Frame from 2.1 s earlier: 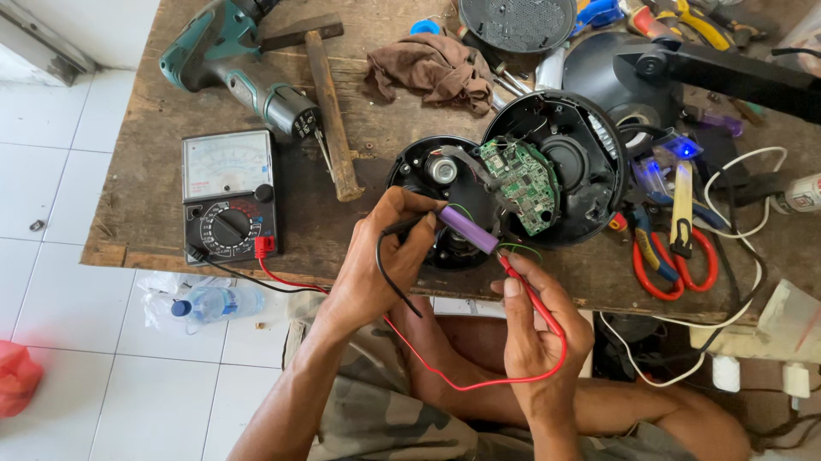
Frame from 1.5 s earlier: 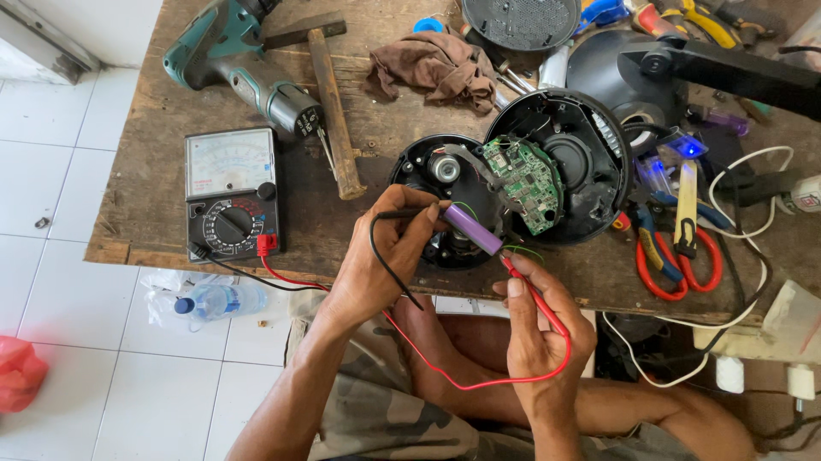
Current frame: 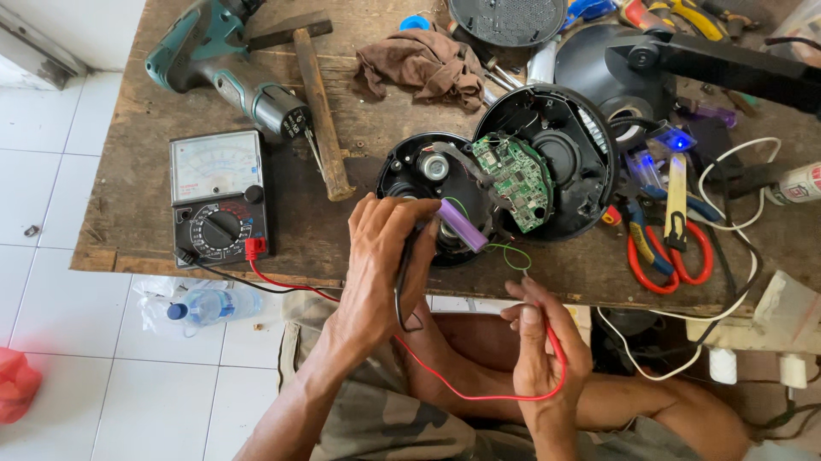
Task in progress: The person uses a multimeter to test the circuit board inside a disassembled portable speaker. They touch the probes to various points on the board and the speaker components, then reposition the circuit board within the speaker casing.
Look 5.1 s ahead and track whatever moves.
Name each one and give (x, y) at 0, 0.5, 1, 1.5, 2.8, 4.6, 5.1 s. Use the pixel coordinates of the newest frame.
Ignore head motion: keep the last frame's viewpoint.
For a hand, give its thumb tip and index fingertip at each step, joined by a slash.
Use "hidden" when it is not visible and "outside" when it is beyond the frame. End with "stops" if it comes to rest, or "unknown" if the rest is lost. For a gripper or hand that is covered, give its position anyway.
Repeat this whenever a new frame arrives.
red multimeter probe: (543, 316) (517, 329) (512, 348) (653, 276) (584, 256) (592, 265) (589, 258)
black multimeter probe: (410, 243) (466, 367) (553, 316) (634, 268) hidden (584, 251) (582, 244)
purple battery: (462, 224) (462, 224) (462, 224) (462, 224) (471, 192) (453, 192) (453, 192)
black speaker half with silver drivers: (436, 199) (436, 199) (436, 199) (436, 199) (440, 195) (426, 182) (426, 182)
black bowl-shaped speaker casing half: (548, 161) (548, 161) (548, 161) (548, 161) (554, 167) (546, 185) (543, 185)
left hand: (433, 227)/(441, 208) (487, 333)/(489, 267) (501, 379)/(525, 290) (485, 267)/(448, 196) (489, 261)/(482, 219) unknown
right hand: (533, 310)/(527, 282) (489, 369)/(481, 321) (476, 376)/(478, 338) (610, 248)/(628, 243) (530, 231)/(550, 225) (568, 243)/(569, 227) (572, 235)/(572, 221)

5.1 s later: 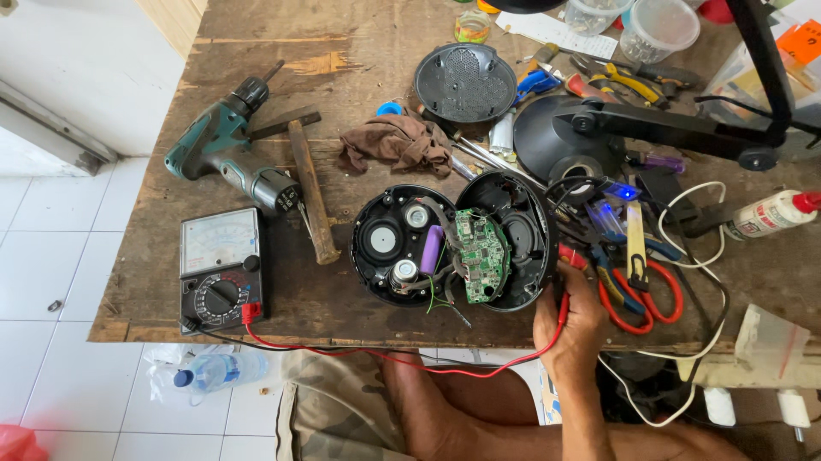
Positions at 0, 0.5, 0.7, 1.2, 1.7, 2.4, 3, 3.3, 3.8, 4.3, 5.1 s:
red multimeter probe: (564, 302) (568, 307) (565, 305) (587, 310) (561, 309) (580, 312) (594, 310) (586, 298) (573, 289) (565, 293) (568, 293)
black multimeter probe: (557, 289) (561, 293) (557, 292) (554, 301) (550, 312) (569, 304) (583, 300) hidden hidden hidden (565, 271)
green circuit board: (482, 255) (482, 255) (489, 256) (481, 251) (467, 253) (443, 238) (450, 243) (452, 239) (452, 244) (449, 238) (445, 245)
right hand: (547, 281)/(544, 268) (550, 280)/(548, 266) (545, 281)/(544, 267) (556, 285)/(560, 269) (510, 287)/(539, 256) (535, 285)/(554, 268) (562, 279)/(570, 263) (564, 273)/(566, 255) stops

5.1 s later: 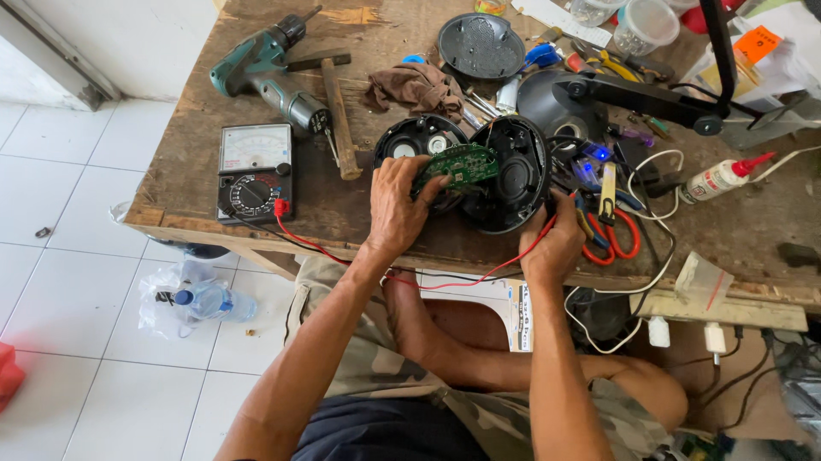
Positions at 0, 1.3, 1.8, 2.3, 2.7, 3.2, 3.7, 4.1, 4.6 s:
red multimeter probe: (550, 223) (555, 223) (555, 222) (555, 225) (565, 230) (544, 242) (548, 236) (554, 237) (557, 240)
black multimeter probe: (550, 205) (550, 207) (550, 207) (552, 209) (559, 215) (533, 232) (539, 228) (546, 226) (549, 229)
green circuit board: (457, 170) (464, 162) (456, 169) (458, 174) (459, 170) (458, 191) (478, 208) (474, 214) (474, 214)
left hand: (449, 184)/(432, 161) (457, 179)/(457, 163) (450, 180)/(440, 148) (446, 182)/(448, 149) (446, 185)/(444, 150) (448, 211)/(451, 195) (453, 224)/(466, 223) (453, 235)/(470, 234) (446, 240)/(469, 236)
right hand: (546, 206)/(548, 193) (546, 202)/(550, 192) (545, 203)/(549, 192) (546, 203)/(549, 193) (547, 208)/(549, 199) (498, 223)/(532, 209) (521, 213)/(542, 200) (528, 207)/(545, 194) (530, 211)/(541, 204)

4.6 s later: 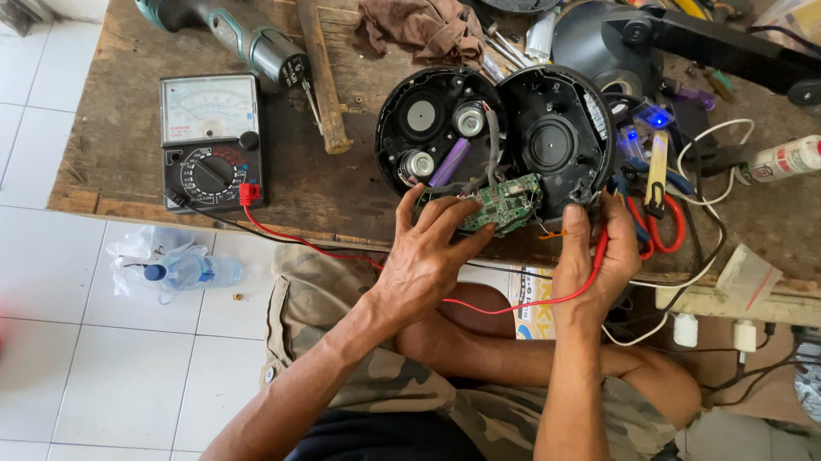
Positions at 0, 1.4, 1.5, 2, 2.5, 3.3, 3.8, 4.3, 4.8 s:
red multimeter probe: (603, 241) (585, 278) (581, 277) (546, 284) (542, 283) (534, 287) (540, 292) (549, 289) (557, 265)
black multimeter probe: (593, 225) (571, 262) (567, 263) (531, 267) (515, 244) (485, 278) (489, 265) (501, 258) (517, 224)
green circuit board: (500, 205) (500, 195) (498, 195) (496, 195) (497, 193) (498, 191) (503, 186) (482, 155) (479, 151)
left hand: (462, 237)/(492, 233) (465, 238)/(489, 210) (464, 237)/(481, 211) (455, 245)/(473, 229) (458, 249)/(473, 223) (463, 254)/(469, 239) (472, 231)/(474, 207) (442, 189)/(444, 168) (428, 178)/(433, 160)
right hand: (570, 201)/(585, 191) (548, 254)/(561, 244) (545, 255)/(557, 245) (514, 258)/(528, 245) (514, 267)/(523, 242) (509, 272)/(505, 254) (499, 284)/(509, 263) (511, 277)/(521, 257) (521, 247)/(530, 232)

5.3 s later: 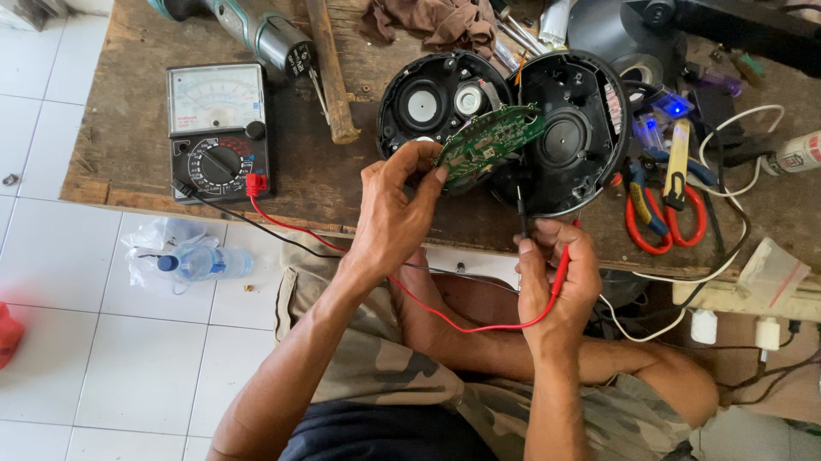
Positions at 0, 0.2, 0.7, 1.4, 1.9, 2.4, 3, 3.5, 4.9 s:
red multimeter probe: (564, 259) (562, 259) (558, 265) (555, 268) (555, 272) (566, 281) (603, 274) (612, 241) (610, 238)
black multimeter probe: (522, 218) (520, 219) (515, 226) (512, 230) (512, 235) (522, 246) (578, 247) (592, 216) (589, 222)
green circuit board: (490, 143) (495, 156) (490, 145) (481, 144) (486, 149) (492, 151) (511, 185) (520, 174) (506, 142)
left hand: (442, 170)/(446, 156) (465, 180)/(456, 169) (455, 176)/(470, 126) (475, 174)/(461, 128) (474, 175)/(463, 132) (478, 180)/(476, 142) (490, 236)/(509, 239) (487, 155)/(515, 140) (483, 126)/(490, 124)
right hand: (529, 239)/(540, 225) (527, 242)/(539, 224) (523, 247)/(535, 227) (520, 249)/(531, 230) (521, 253)/(532, 232) (529, 266)/(543, 246) (574, 255)/(591, 244) (567, 201)/(601, 192) (573, 204)/(602, 189)

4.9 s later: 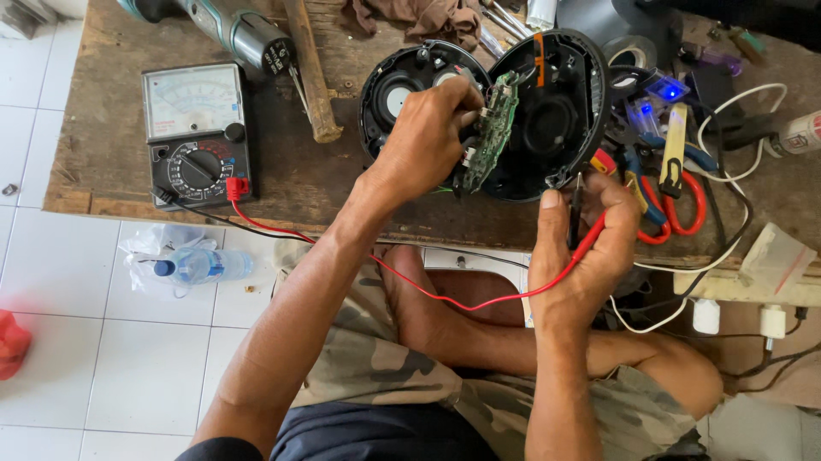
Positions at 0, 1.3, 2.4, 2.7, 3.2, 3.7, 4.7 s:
red multimeter probe: (597, 229) (596, 228) (582, 219) (570, 202) (576, 203) (566, 222) (535, 240)
black multimeter probe: (575, 214) (575, 213) (568, 207) (555, 204) (556, 203) (547, 218) (518, 225)
green circuit board: (490, 133) (498, 139) (503, 131) (503, 131) (494, 126) (490, 132) (482, 104)
black bowl-shaped speaker casing half: (545, 115) (544, 115) (548, 108) (543, 106) (542, 98) (535, 116) (527, 124)
left hand: (465, 117)/(473, 114) (450, 135)/(454, 122) (471, 182)/(475, 160) (490, 222)/(499, 193) (459, 210)/(462, 173) (478, 215)/(469, 166) (492, 209)/(443, 125)
right hand: (558, 196)/(588, 179) (557, 195)/(587, 177) (526, 188)/(575, 146) (500, 173)/(565, 131) (527, 176)/(573, 139) (513, 191)/(564, 157) (490, 205)/(549, 170)

